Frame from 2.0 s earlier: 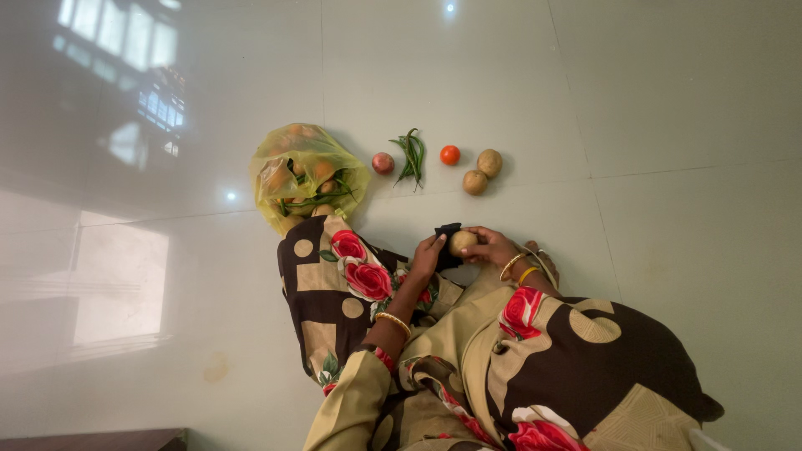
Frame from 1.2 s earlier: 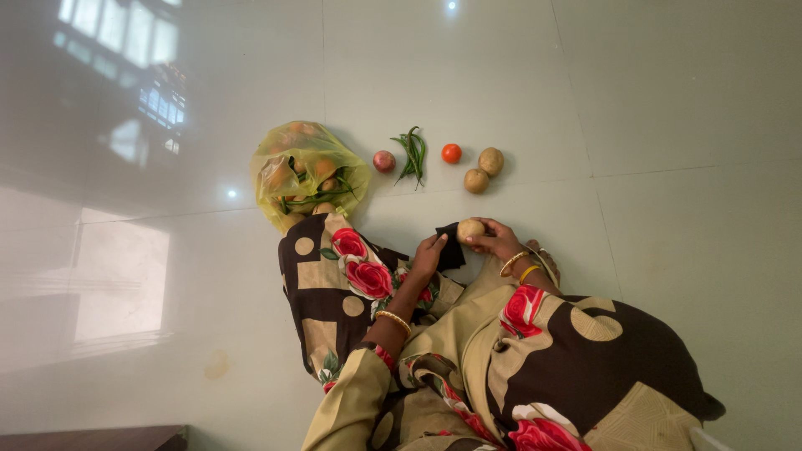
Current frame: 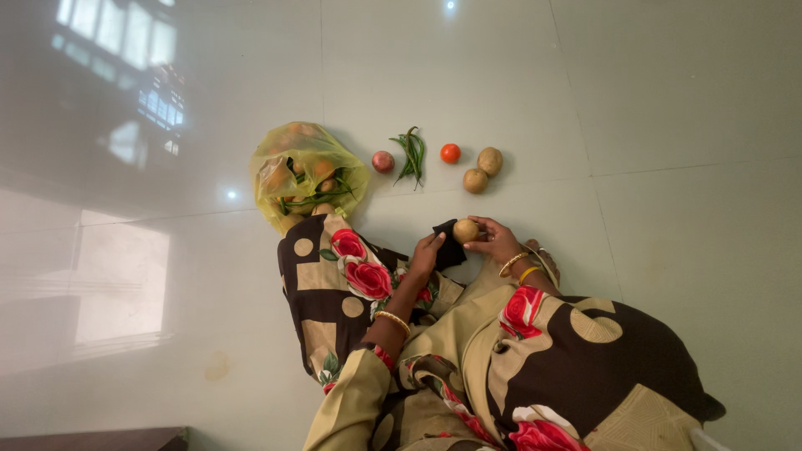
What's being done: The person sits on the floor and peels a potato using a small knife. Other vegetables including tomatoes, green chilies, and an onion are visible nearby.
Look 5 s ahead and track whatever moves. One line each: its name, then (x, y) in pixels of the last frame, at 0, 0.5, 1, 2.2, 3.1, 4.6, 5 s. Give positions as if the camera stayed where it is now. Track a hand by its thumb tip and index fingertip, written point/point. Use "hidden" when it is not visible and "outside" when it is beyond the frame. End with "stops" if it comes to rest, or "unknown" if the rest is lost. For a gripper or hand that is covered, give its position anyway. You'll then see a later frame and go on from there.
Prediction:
light brown potato: (465, 231) (460, 240) (457, 249) (466, 237) (466, 235) (467, 235) (471, 227)
right hand: (468, 245)/(468, 219) (468, 248)/(462, 226) (462, 259)/(455, 236) (466, 247)/(467, 224) (467, 243)/(468, 222) (465, 253)/(464, 221) (468, 242)/(474, 214)

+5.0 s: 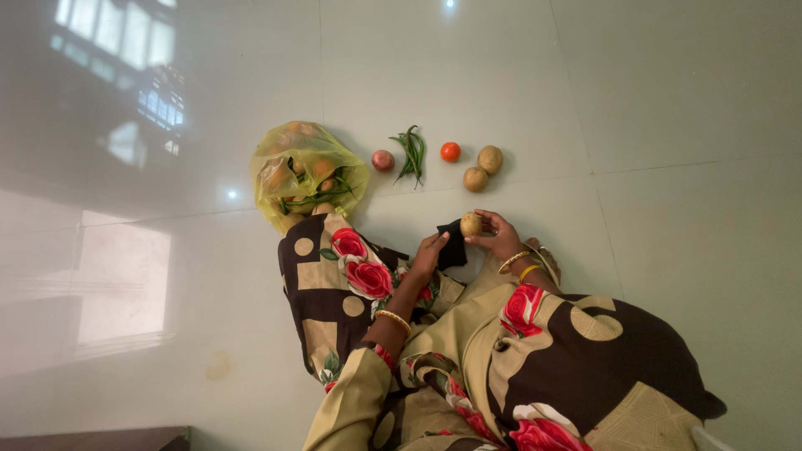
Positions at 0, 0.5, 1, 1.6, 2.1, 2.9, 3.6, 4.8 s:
light brown potato: (471, 225) (463, 235) (461, 237) (460, 240) (462, 239) (465, 235) (469, 230) (475, 225)
right hand: (469, 240)/(475, 212) (465, 251)/(464, 224) (464, 254)/(462, 225) (463, 257)/(460, 230) (465, 257)/(462, 227) (466, 252)/(465, 221) (467, 248)/(470, 216) (471, 238)/(479, 214)

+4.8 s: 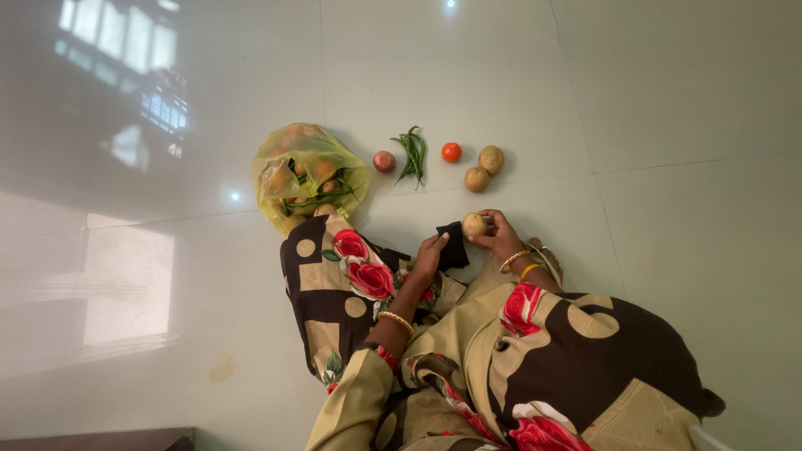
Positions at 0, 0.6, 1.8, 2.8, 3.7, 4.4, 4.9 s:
light brown potato: (475, 225) (474, 227) (471, 228) (459, 249) (474, 232) stops
right hand: (471, 238)/(479, 214) (471, 241)/(475, 216) (471, 238)/(475, 217) (463, 261)/(457, 236) (478, 234)/(472, 221) (471, 240)/(473, 223) (472, 238)/(475, 219)

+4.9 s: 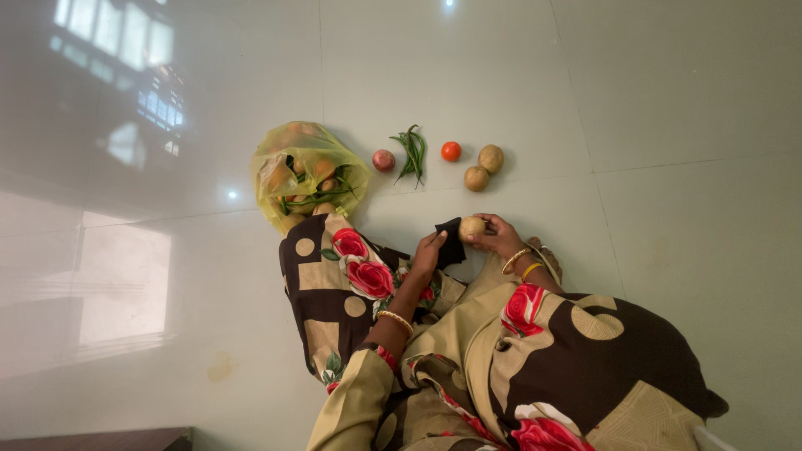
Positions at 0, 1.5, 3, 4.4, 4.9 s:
light brown potato: (472, 229) (462, 245) (467, 233) stops
right hand: (471, 237)/(474, 218) (465, 254)/(460, 232) (471, 236)/(470, 218) stops

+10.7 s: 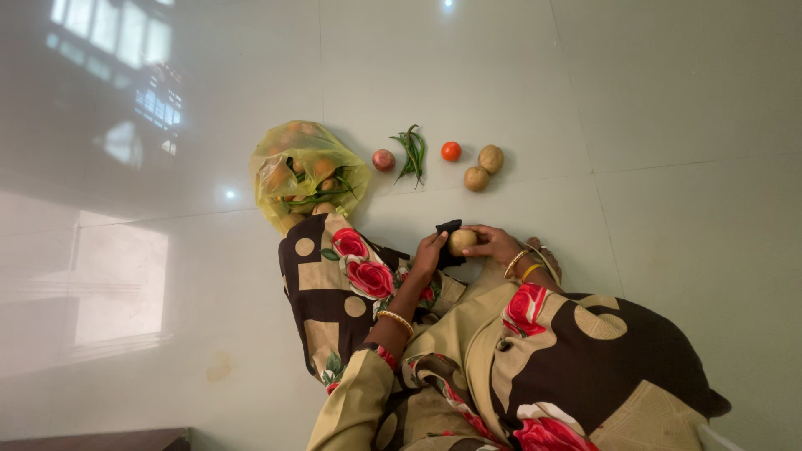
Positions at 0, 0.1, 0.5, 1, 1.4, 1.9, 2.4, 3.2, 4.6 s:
light brown potato: (461, 242) (464, 238) (464, 236) (467, 231) (462, 242) (466, 239) (471, 230) (446, 238) (438, 230)
left hand: (444, 232)/(451, 235) (444, 232)/(451, 236) (444, 231)/(452, 237) (443, 231)/(450, 235) (442, 230)/(450, 233) (443, 232)/(452, 235) (446, 232)/(453, 235) (431, 229)/(439, 231) (419, 226)/(429, 225)
right hand: (466, 252)/(460, 230) (469, 245)/(465, 225) (468, 246)/(465, 225) (471, 240)/(471, 217) (465, 255)/(460, 228) (468, 252)/(463, 225) (475, 237)/(474, 215) (476, 239)/(470, 224) (589, 183)/(587, 176)

